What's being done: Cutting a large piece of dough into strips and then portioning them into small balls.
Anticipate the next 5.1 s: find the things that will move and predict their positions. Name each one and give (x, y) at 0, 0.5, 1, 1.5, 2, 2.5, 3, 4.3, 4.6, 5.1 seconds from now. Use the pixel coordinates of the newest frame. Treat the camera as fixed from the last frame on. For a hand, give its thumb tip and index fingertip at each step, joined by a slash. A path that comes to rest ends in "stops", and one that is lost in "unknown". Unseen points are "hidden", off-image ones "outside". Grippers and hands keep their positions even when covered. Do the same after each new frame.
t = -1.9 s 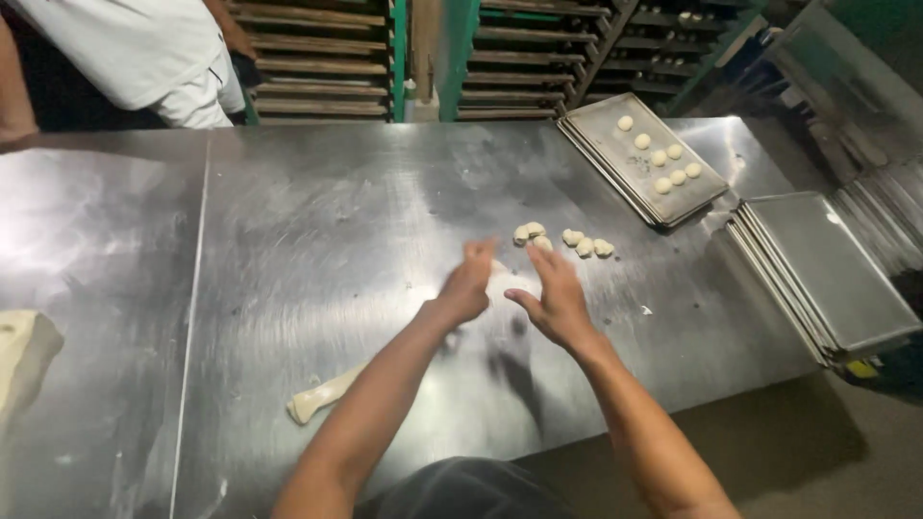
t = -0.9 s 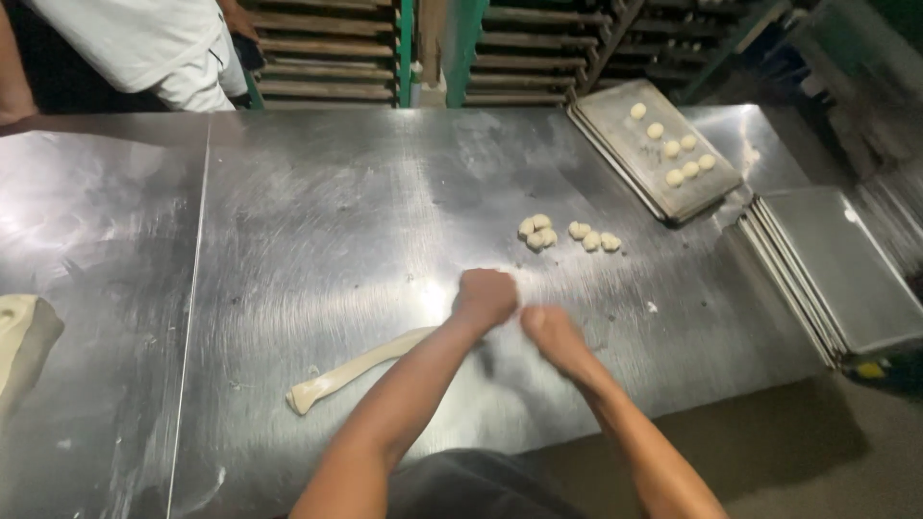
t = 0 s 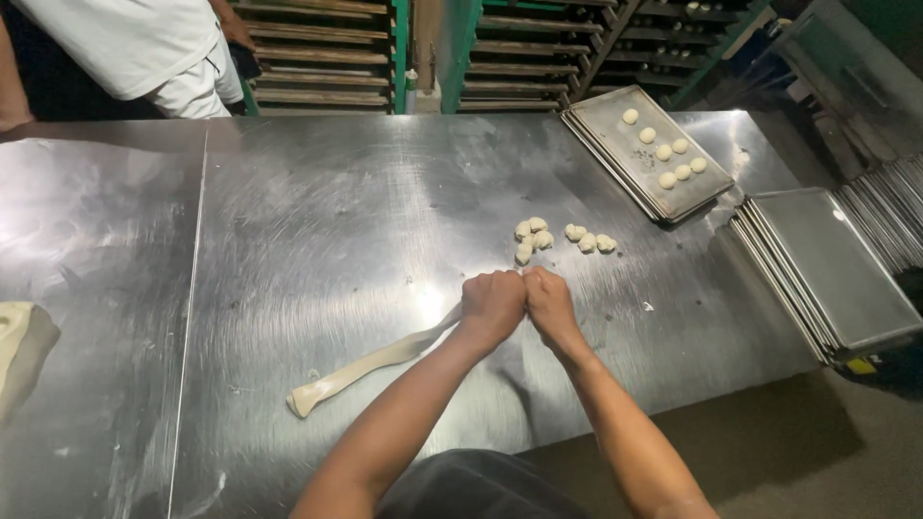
long dough strip: (404, 349) (387, 367) (392, 351) (381, 360) (407, 343) (447, 365) (484, 317) (473, 314) (437, 341) (503, 281)
small dough ball: hidden hidden (519, 283) (478, 240) stops
left hand: (513, 291)/(511, 294) (487, 321)/(487, 287) (491, 293)/(487, 294) (465, 320)/(466, 286) (520, 282)/(517, 273) (455, 321)/(459, 276) (497, 322)/(491, 318) (482, 301)/(479, 304) (430, 309)/(428, 306) (508, 296)/(504, 298)
right hand: (526, 274)/(521, 290) (498, 314)/(500, 294) (510, 276)/(505, 291) (474, 314)/(474, 293) (526, 245)/(517, 245) (481, 316)/(492, 284) (502, 300)/(502, 286) (484, 275)/(479, 278) (456, 382)/(468, 384) (527, 263)/(526, 253)

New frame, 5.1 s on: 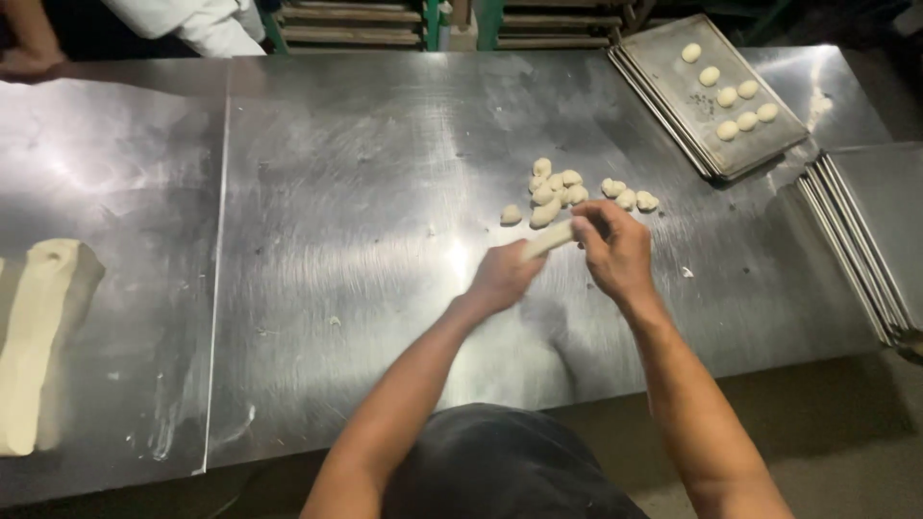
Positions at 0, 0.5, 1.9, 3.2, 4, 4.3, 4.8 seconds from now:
long dough strip: (539, 245) (466, 297) (515, 246) (425, 323) (443, 285) (464, 259) (503, 274)
left hand: (544, 261)/(540, 263) (487, 264)/(487, 261) (523, 252)/(524, 231) (469, 333)/(461, 291) (466, 314)/(446, 272) (470, 271)/(470, 272) (512, 271)/(513, 275)
right hand: (568, 228)/(568, 217) (517, 320)/(518, 335) (538, 237)/(538, 221) (578, 330)/(576, 311) (472, 295)/(469, 275) (468, 258)/(470, 243) (524, 242)/(525, 254)

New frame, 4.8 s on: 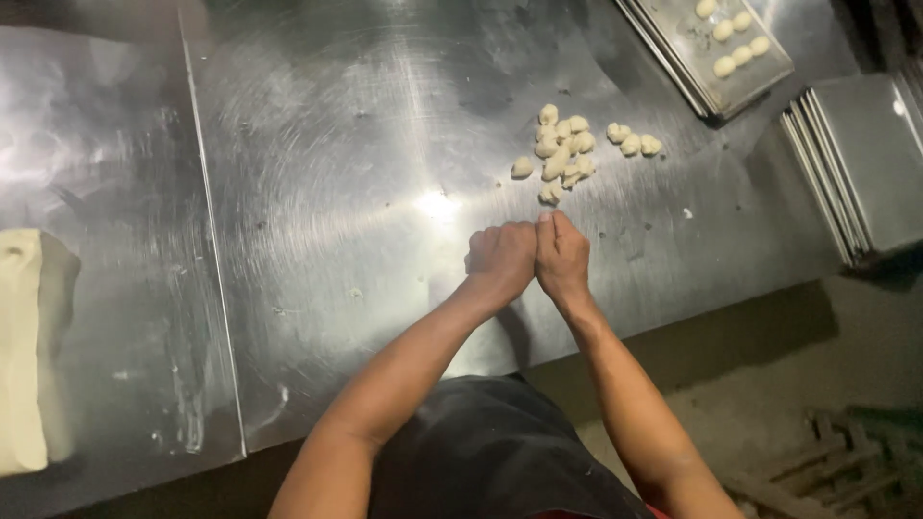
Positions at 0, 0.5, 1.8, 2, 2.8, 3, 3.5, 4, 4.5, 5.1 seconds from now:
long dough strip: (519, 248) (452, 253) (417, 250) hidden hidden hidden hidden hidden hidden hidden
long dough strip: (17, 350) (17, 350) (17, 350) (17, 350) (17, 350) (17, 350) (4, 325) outside (337, 327) (348, 319)
small dough ball: hidden hidden (496, 289) (554, 214) stops
left hand: (530, 246)/(529, 249) (467, 272)/(465, 230) (431, 254)/(414, 251) (441, 281)/(435, 263) (255, 415)/(243, 406) (179, 416)/(161, 408) (112, 390)/(66, 374) (118, 398)/(80, 393) (314, 342)/(316, 315) (244, 376)/(235, 351)
right hand: (547, 215)/(544, 227) (509, 265)/(513, 243) (449, 293)/(439, 268) (434, 287)/(437, 253) (320, 342)/(319, 318) (251, 322)/(233, 287) (157, 250)/(112, 221) (145, 356)/(146, 328) (452, 317)/(458, 277) (359, 325)/(343, 308)

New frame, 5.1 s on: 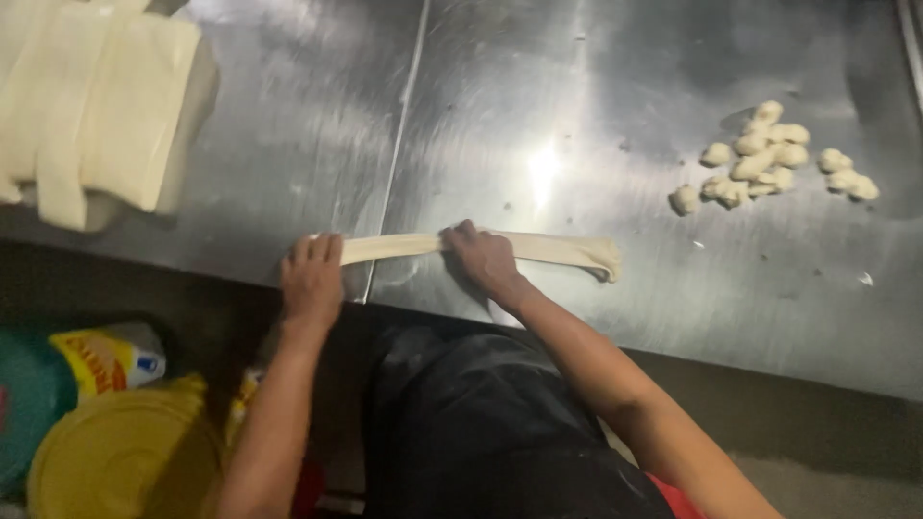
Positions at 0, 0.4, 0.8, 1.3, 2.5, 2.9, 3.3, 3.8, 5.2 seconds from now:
long dough strip: (459, 244) (437, 262) (444, 249) (464, 255) (597, 287) (664, 301) (656, 297) (639, 291) (512, 248)
left hand: (339, 268)/(337, 243) (366, 270)/(328, 233) (371, 221)/(347, 187) (532, 309)/(538, 261) (780, 337)/(754, 276) (835, 346)/(830, 289) (784, 409)/(769, 341) (810, 362)/(807, 307) (631, 225)/(614, 227)
right hand: (452, 256)/(443, 235) (557, 293)/(576, 251) (578, 296)/(596, 255) (583, 299)/(609, 279) (801, 499)/(809, 489) outside (811, 517)/(819, 516) (828, 481)/(817, 472) (651, 322)/(647, 329)

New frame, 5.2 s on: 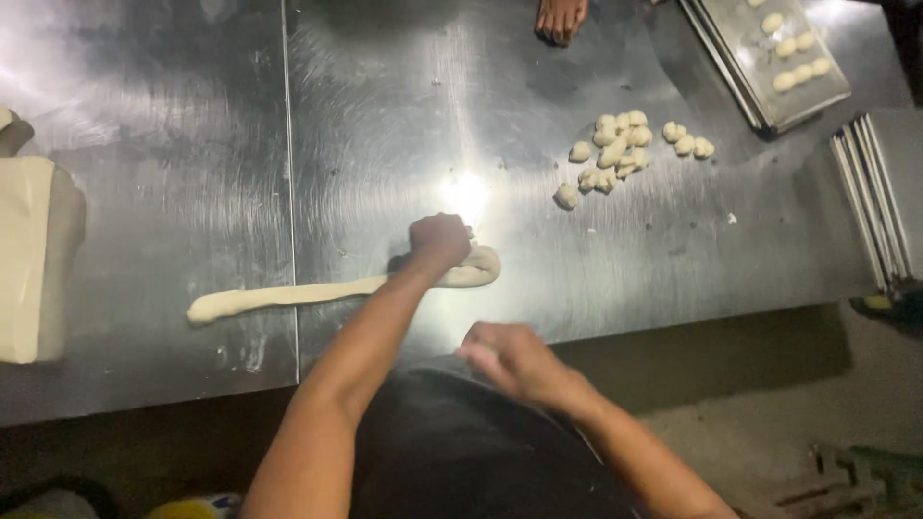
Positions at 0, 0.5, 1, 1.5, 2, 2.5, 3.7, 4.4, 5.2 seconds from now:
long dough strip: (361, 287) (363, 285) (351, 269) (366, 281) (322, 281) (312, 284) (301, 279) (308, 280) (322, 285)
small dough ball: (476, 350) (478, 117) stops
left hand: (473, 240)/(461, 245) (503, 269)/(502, 210) (507, 252)/(504, 252) (407, 229)/(404, 213) (456, 253)/(452, 248) (438, 249)/(436, 250) (418, 226)/(418, 216) (473, 251)/(472, 252) (471, 262)/(467, 261)
right hand: (478, 335)/(483, 341) (511, 261)/(515, 232) (514, 223)/(507, 219) (409, 275)/(420, 278) (471, 221)/(470, 213) (449, 254)/(449, 278) (429, 284)/(435, 288) (487, 222)/(478, 230) (494, 238)/(499, 228)

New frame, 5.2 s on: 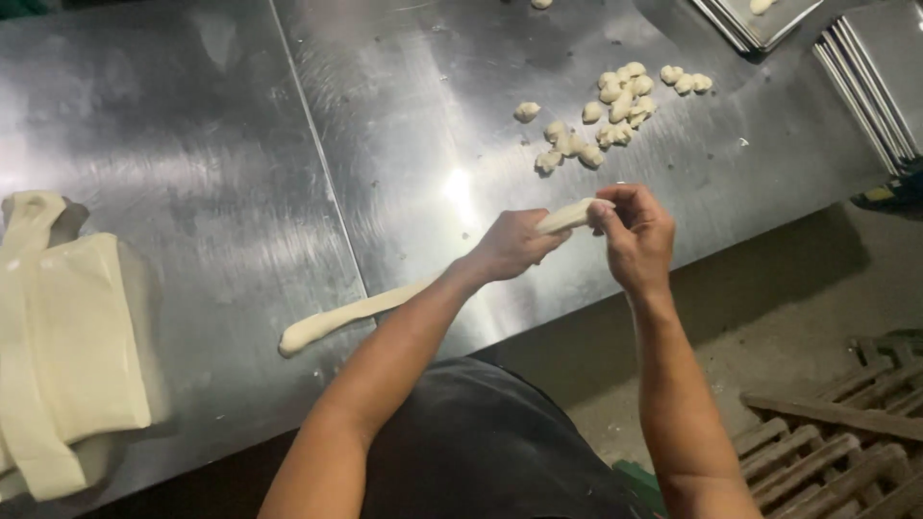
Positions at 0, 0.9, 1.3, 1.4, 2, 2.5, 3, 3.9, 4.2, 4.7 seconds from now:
long dough strip: (425, 285) (410, 276) (389, 281) (402, 273) (385, 291) (431, 273) (356, 296) (367, 290) (366, 303) (374, 303)
left hand: (562, 234)/(555, 235) (502, 214)/(502, 159) (532, 224)/(524, 229) (530, 222)/(525, 226) (469, 214)/(470, 170) (556, 198)/(549, 198) (453, 196)/(448, 184) (475, 225)/(468, 230) (462, 240)/(457, 182) (489, 251)/(484, 249)
right hand: (588, 207)/(589, 196) (537, 218)/(540, 193) (537, 195)/(529, 191) (528, 195)/(519, 196) (490, 215)/(494, 191) (561, 163)/(550, 165) (500, 246)/(503, 246) (499, 247)/(500, 264) (495, 242)/(497, 207) (489, 211)/(483, 221)

